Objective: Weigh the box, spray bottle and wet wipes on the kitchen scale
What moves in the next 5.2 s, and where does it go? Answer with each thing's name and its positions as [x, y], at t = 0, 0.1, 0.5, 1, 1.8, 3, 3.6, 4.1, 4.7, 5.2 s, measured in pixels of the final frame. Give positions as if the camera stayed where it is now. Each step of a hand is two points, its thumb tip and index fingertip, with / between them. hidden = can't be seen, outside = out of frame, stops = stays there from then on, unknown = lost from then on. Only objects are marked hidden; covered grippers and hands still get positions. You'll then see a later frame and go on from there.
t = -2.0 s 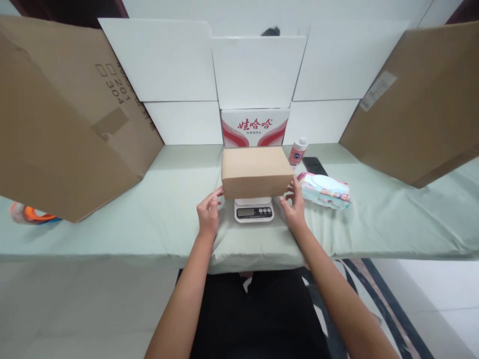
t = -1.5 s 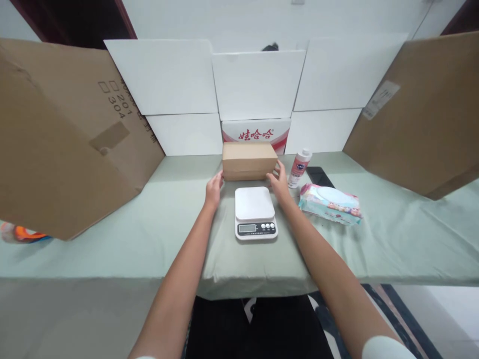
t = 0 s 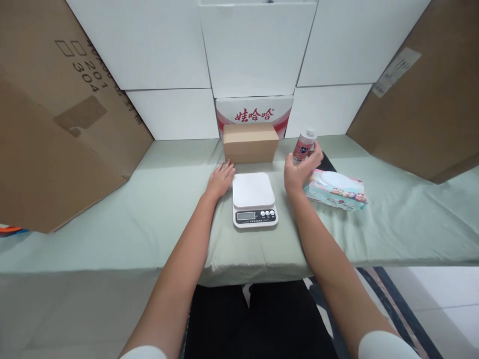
white and pink bottle: [302, 150] [301, 150] [286, 148] [254, 166] [254, 166] [285, 146] [290, 150] stops
pack of wet wipes: [335, 189] [335, 189] [335, 189] [335, 189] [335, 189] [335, 189] [335, 189] [335, 189] [295, 174] [254, 183]
left hand: [235, 170]/[236, 166] [233, 169]/[235, 166] [227, 165]/[233, 164] [225, 164]/[232, 164] [221, 168]/[220, 179] [224, 167]/[220, 179] [225, 168]/[220, 179] [298, 185]/[293, 172] [284, 190]/[284, 151] [249, 198]/[241, 167]
right hand: [290, 155]/[313, 141] [289, 158]/[309, 147] [273, 161]/[280, 154] [247, 189]/[248, 174] [277, 165]/[288, 172] [273, 154]/[282, 148] [278, 155]/[298, 142] [350, 192]/[367, 170] [308, 189]/[315, 156] [267, 196]/[272, 165]

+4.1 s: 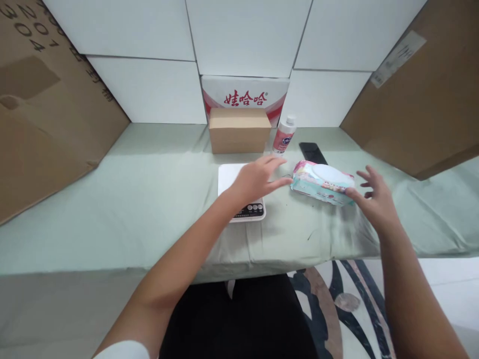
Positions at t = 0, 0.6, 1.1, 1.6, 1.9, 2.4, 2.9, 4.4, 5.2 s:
pack of wet wipes: [323, 183] [286, 166] [242, 175] [242, 175] [242, 175] [242, 172] [243, 174] [243, 174] [311, 186]
left hand: [289, 179]/[284, 165] [273, 184]/[276, 140] [235, 191]/[227, 156] [202, 174]/[205, 148] [217, 185]/[217, 152] [221, 187]/[221, 153] [225, 184]/[222, 156] [231, 188]/[219, 155] [301, 209]/[294, 165]
right hand: [342, 188]/[360, 164] [299, 183]/[309, 147] [254, 189]/[262, 156] [277, 177]/[281, 146] [268, 186]/[267, 153] [262, 189]/[266, 155] [259, 189]/[264, 157] [259, 185]/[268, 154] [325, 199]/[348, 164]

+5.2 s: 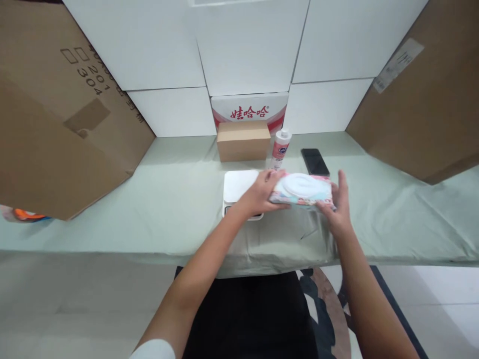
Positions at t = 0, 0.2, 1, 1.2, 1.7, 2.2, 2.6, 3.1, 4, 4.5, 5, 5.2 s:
white and pink bottle: [279, 151] [279, 151] [280, 150] [280, 149] [249, 164] [245, 164] [246, 164] [246, 164] [290, 148] [297, 148] [288, 149] [288, 149]
pack of wet wipes: [302, 190] [331, 197] [329, 194] stops
left hand: [291, 210]/[287, 171] [319, 212]/[319, 181] [306, 286]/[301, 279] [307, 277]/[297, 273] [305, 286]/[297, 281] [305, 286]/[299, 281] [306, 284]/[299, 279] [305, 283]/[297, 278] [305, 280]/[295, 276] [302, 245]/[293, 246] [196, 145]/[208, 142] unknown
right hand: [313, 202]/[338, 170] [342, 200]/[370, 179] [270, 161]/[279, 152] [269, 165]/[275, 159] [240, 183]/[243, 175] [240, 183]/[245, 164] [265, 160]/[265, 166] [249, 173]/[249, 167] [277, 162]/[288, 156] [284, 163]/[301, 151] [260, 152]/[270, 141] [262, 148]/[269, 138]

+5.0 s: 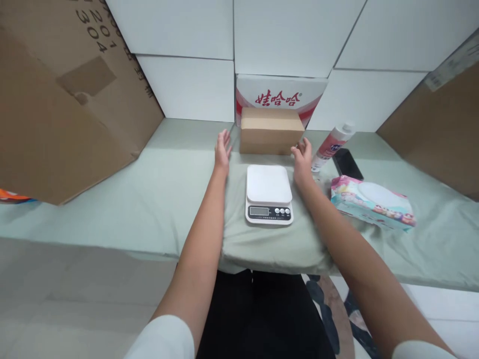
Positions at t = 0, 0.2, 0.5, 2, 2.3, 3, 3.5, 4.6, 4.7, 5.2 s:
small brown cardboard box: [271, 131] [271, 132] [284, 122] [280, 167] [280, 167] [268, 136] [265, 130] stops
white and pink bottle: [330, 147] [330, 147] [330, 147] [330, 147] [330, 147] [330, 147] [330, 147] [301, 147] [293, 154] [278, 163]
right hand: [292, 146]/[300, 136] [293, 142]/[298, 131] [301, 152]/[321, 127] [307, 197]/[321, 176] [307, 198]/[324, 175] [288, 152]/[294, 140] [289, 153]/[291, 141] [281, 169]/[289, 158] [274, 175]/[281, 164] [284, 173]/[282, 155]

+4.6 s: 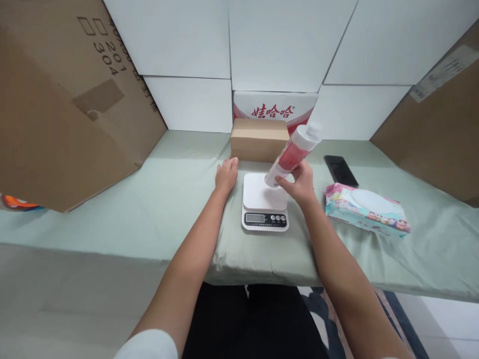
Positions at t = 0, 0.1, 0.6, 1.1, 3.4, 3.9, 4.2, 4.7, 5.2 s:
white and pink bottle: [293, 155] [286, 161] [272, 170] [271, 170] [313, 150] stops
right hand: [275, 176]/[283, 165] [268, 182]/[275, 171] [277, 179]/[275, 162] [294, 161]/[301, 178] [300, 166]/[312, 151] [301, 168]/[315, 154] [296, 170]/[315, 156] [295, 173]/[295, 165] [365, 233]/[392, 197]

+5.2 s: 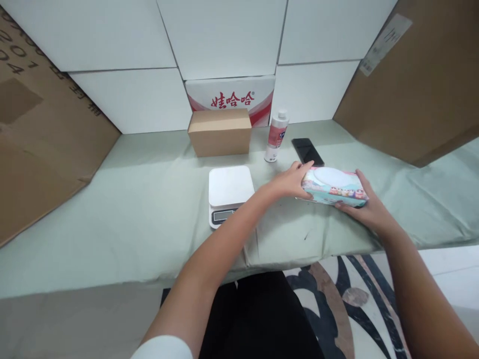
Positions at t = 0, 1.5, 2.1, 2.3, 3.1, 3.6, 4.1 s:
pack of wet wipes: [335, 186] [233, 175] stops
left hand: [313, 201]/[317, 163] [174, 179]/[179, 145] [191, 160]/[192, 173] [194, 162]/[193, 174] [185, 171]/[197, 159] [198, 191]/[205, 154] [222, 195]/[210, 153]
right hand: [332, 209]/[351, 171] [295, 151]/[283, 161] [272, 165]/[285, 177] [270, 165]/[284, 177] [270, 164]/[266, 165] [254, 187]/[253, 155] [243, 189]/[244, 162]

